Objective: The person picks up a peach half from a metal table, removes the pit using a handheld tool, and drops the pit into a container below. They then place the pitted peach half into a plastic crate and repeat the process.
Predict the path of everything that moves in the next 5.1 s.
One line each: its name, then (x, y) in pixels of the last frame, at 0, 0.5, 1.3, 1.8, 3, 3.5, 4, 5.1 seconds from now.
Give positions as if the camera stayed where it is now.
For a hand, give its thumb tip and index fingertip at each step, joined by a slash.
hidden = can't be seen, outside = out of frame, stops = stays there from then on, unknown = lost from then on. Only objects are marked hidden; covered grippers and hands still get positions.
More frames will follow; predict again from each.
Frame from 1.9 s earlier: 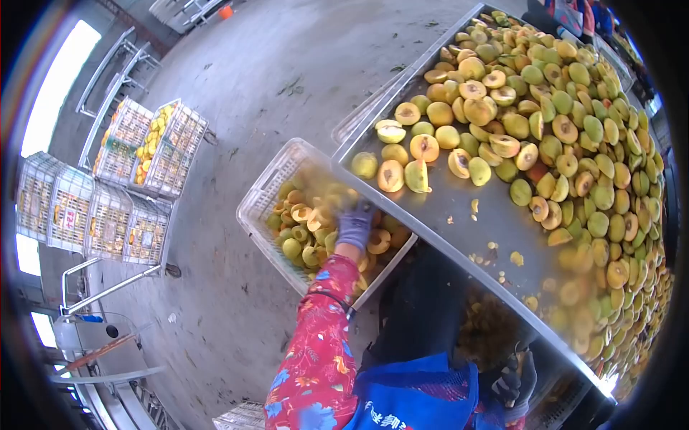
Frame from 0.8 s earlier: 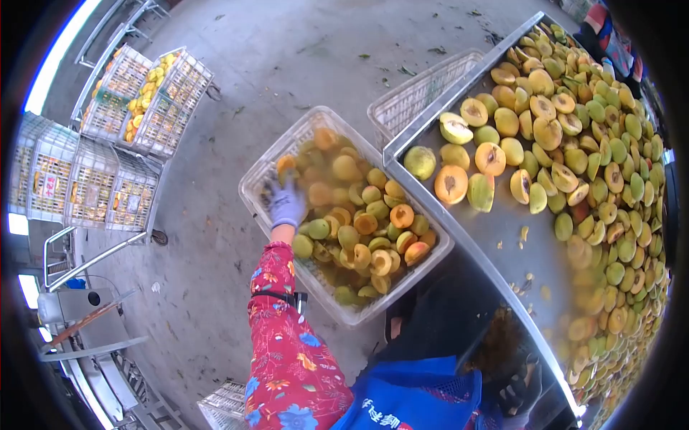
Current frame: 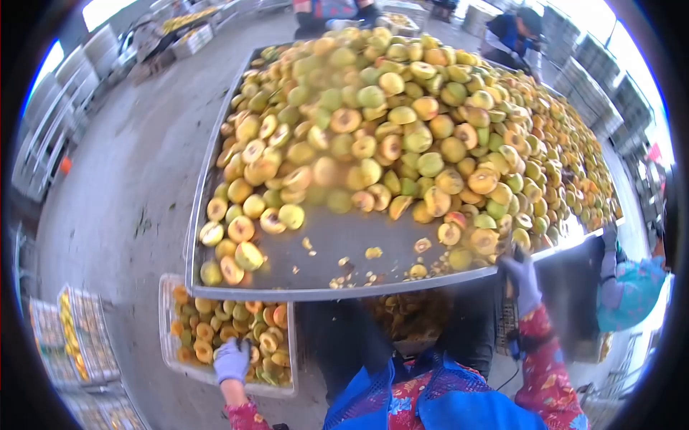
pitting tool with wooden handle: (508, 269) (524, 169) (452, 216) (491, 255) (478, 337) (469, 335) (466, 341) (454, 318)
yellow peach half: hidden hidden hidden hidden (464, 314) (457, 314) (448, 315) hidden
left hand: (248, 342)/(239, 343) (356, 117)/(333, 104) (356, 180)/(349, 176) (396, 171)/(378, 146) (456, 316)/(453, 300) (449, 310)/(448, 301) (443, 315)/(439, 305) (358, 246)/(357, 216)
right hand: (503, 256)/(502, 248) (515, 167)/(518, 159) (455, 233)/(443, 214) (491, 270)/(490, 248) (476, 329)/(476, 350) (467, 325)/(468, 345) (471, 327)/(464, 349) (454, 331)/(452, 325)

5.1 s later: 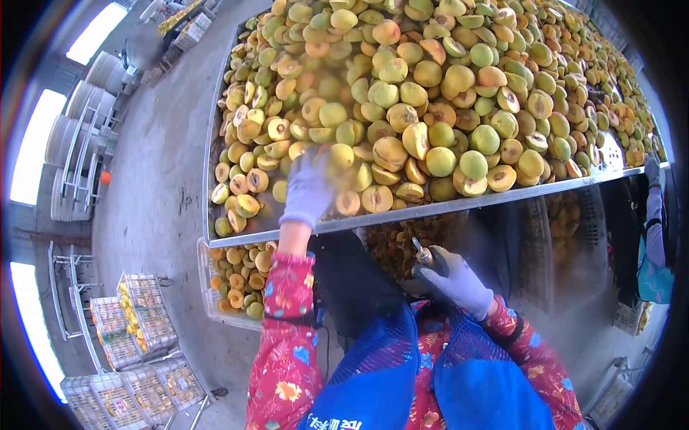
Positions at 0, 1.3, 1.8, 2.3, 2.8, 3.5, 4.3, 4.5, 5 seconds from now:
pitting tool with wooden handle: (424, 256) (405, 272) (412, 267) (430, 271) (443, 282) (451, 255) (435, 246) (427, 255) (433, 268)
yellow peach half: hidden (392, 259) (403, 254) (410, 253) (427, 257) (286, 256) hidden hidden hidden
yellow peach half: (377, 199) (377, 199) (377, 199) (377, 199) (377, 199) (377, 199) (398, 217) (409, 244) (415, 250)
left hand: (324, 181)/(316, 153) (388, 266)/(395, 246) (419, 263)/(407, 239) (395, 252)/(409, 241) (419, 258)/(425, 247) (296, 257)/(271, 245) (395, 222)/(387, 199) (396, 240)/(410, 231) (408, 252)/(403, 231)
right hand: (420, 271)/(424, 264) (403, 295)/(407, 283) (412, 287)/(420, 272) (425, 273)/(421, 294) (440, 268)/(440, 295) (457, 246)/(447, 266) (433, 263)/(437, 254) (424, 272)/(437, 259) (429, 277)/(429, 284)

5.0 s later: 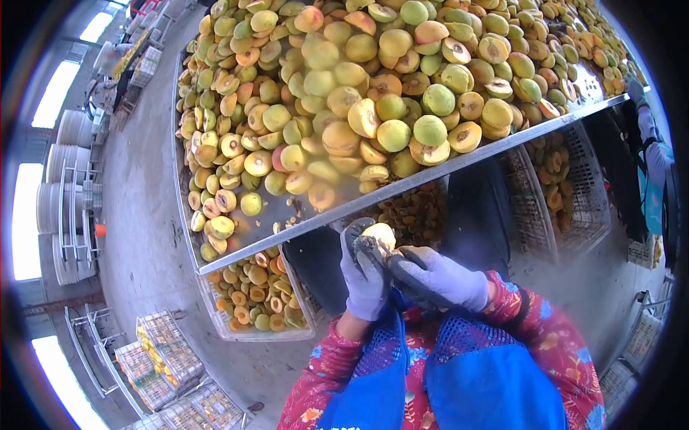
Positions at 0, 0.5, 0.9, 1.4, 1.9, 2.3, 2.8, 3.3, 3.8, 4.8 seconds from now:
pitting tool with wooden handle: (397, 256) (407, 264) (394, 265) (400, 244) (391, 242) (384, 254) (391, 262) (402, 274) (417, 263) (370, 252)
yellow peach half: (322, 196) (322, 196) (322, 196) (322, 196) (329, 219) (371, 247) (377, 251) (384, 252) (344, 249) hidden
yellow peach half: (299, 182) (299, 182) (299, 182) (299, 182) (299, 182) (299, 182) (299, 182) (299, 182) (299, 182) (337, 238)
left hand: (370, 243)/(362, 222) (377, 240)/(384, 222) (345, 244)/(362, 230) (295, 218)/(277, 216) (324, 218)/(323, 201) (359, 245)/(365, 230) (363, 247)/(371, 236) (371, 249)/(385, 236) (324, 241)/(342, 237) (331, 240)/(327, 219)
right hand: (392, 267)/(398, 272) (406, 247)/(408, 275) (396, 252)/(400, 278) (404, 231)/(386, 237) (394, 244)/(391, 256) (388, 273)/(398, 252) (389, 286)/(395, 276) (398, 255)/(403, 283) (415, 245)/(413, 277) (370, 273)/(384, 254)

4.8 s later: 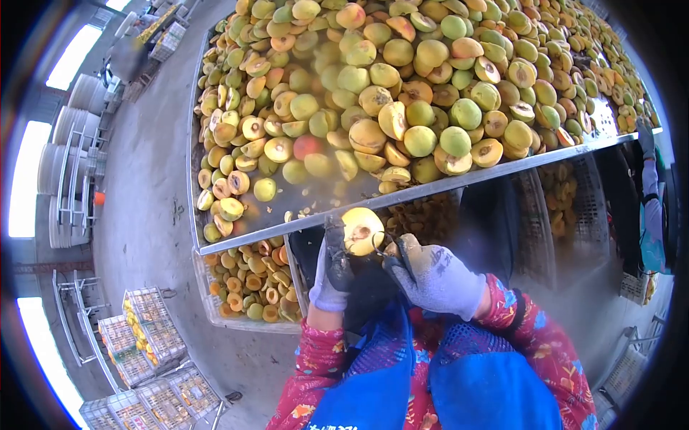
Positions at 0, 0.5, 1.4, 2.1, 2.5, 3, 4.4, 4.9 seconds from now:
pitting tool with wooden handle: (392, 249) (395, 261) (418, 278) (433, 258) (425, 254) (400, 249) (398, 274) (410, 274)
yellow peach half: (361, 231) (382, 246) (405, 251) (352, 258) hidden hidden hidden hidden
yellow peach half: hidden hidden hidden hidden hidden (360, 228) (381, 260) (399, 259)
left hand: (353, 233)/(350, 212) (359, 246)/(371, 232) (395, 252)/(409, 240) (335, 251)/(340, 245) (334, 181)/(339, 155) (348, 222)/(357, 209) (366, 267)/(360, 248) (388, 257)/(388, 250)
right hand: (390, 270)/(404, 253) (401, 288)/(396, 275) (416, 263)/(417, 290) (440, 243)/(433, 271) (430, 245)/(423, 269) (400, 270)/(401, 260) (403, 297)/(401, 283) (407, 277)/(408, 295)

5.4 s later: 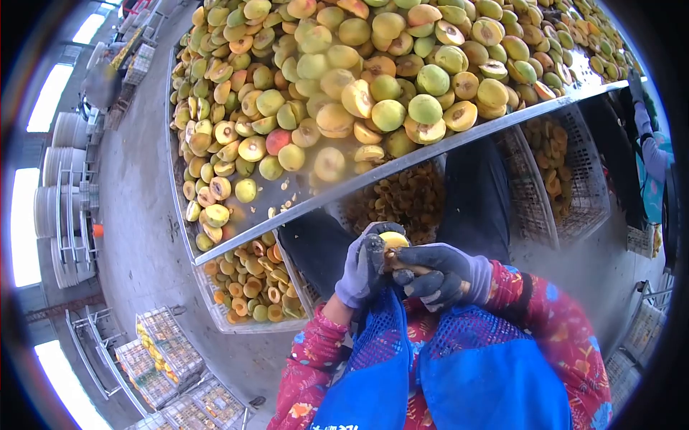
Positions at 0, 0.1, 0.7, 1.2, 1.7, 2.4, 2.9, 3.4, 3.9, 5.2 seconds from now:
pitting tool with wooden handle: (406, 266) (404, 265) (413, 233) (413, 234) (385, 215) (397, 237) (407, 276) (396, 223) (390, 228) (395, 239)
yellow peach half: (393, 242) (392, 240) (305, 253) hidden hidden hidden hidden hidden hidden hidden
yellow peach half: (329, 163) (329, 163) (329, 163) (332, 159) (355, 203) (376, 221) (392, 235) hidden hidden hidden
yellow peach half: (292, 157) (292, 157) (292, 157) (292, 157) (292, 157) (292, 157) (292, 157) (292, 157) (304, 192) (384, 208)
left hand: (378, 239)/(398, 232) (378, 239)/(398, 230) (287, 251)/(293, 245) (340, 168)/(313, 155) (340, 206)/(344, 189) (362, 222)/(366, 205) (374, 242)/(380, 227) (268, 216)/(245, 213) (298, 202)/(311, 183) (376, 232)/(368, 198)
right hand: (403, 250)/(406, 275) (403, 251)/(405, 276) (414, 216)/(399, 242) (412, 222)/(399, 246) (387, 234)/(394, 224) (390, 239)/(398, 269) (404, 245)/(404, 277) (402, 220)/(394, 238) (391, 244)/(395, 237) (402, 263)/(395, 251)

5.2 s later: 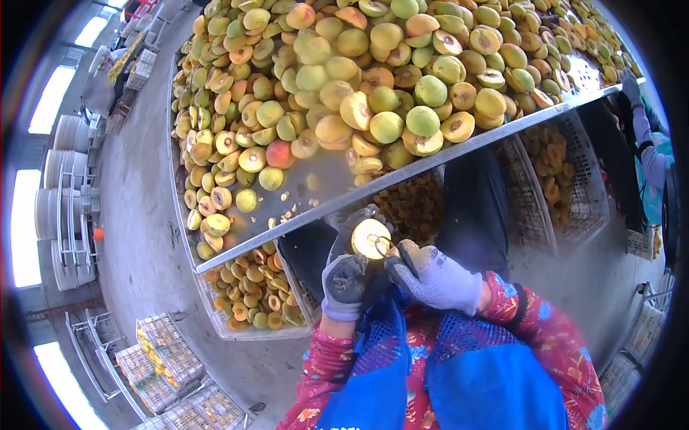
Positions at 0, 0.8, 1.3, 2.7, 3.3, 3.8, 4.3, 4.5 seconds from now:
pitting tool with wooden handle: (392, 252) (397, 256) (405, 267) (405, 242) (396, 256) (395, 268) (413, 244) (408, 242)
yellow peach half: (370, 239) (395, 229) (395, 242) hidden hidden hidden hidden hidden
yellow-green peach half: (271, 177) (271, 177) (271, 177) (272, 176) (354, 212) (357, 219) (364, 230) (364, 237)
left hand: (373, 246)/(365, 212) (369, 236)/(377, 219) (367, 238)/(389, 230) (273, 176)/(268, 168) (338, 221)/(333, 204) (347, 221)/(337, 204) (360, 224)/(358, 207) (374, 233)/(373, 219)
right hand: (399, 275)/(392, 263) (394, 247)/(396, 274) (402, 250)/(405, 277) (405, 234)/(391, 243) (393, 246)/(382, 261) (393, 251)/(388, 281) (409, 220)/(402, 252) (405, 219)/(400, 245)

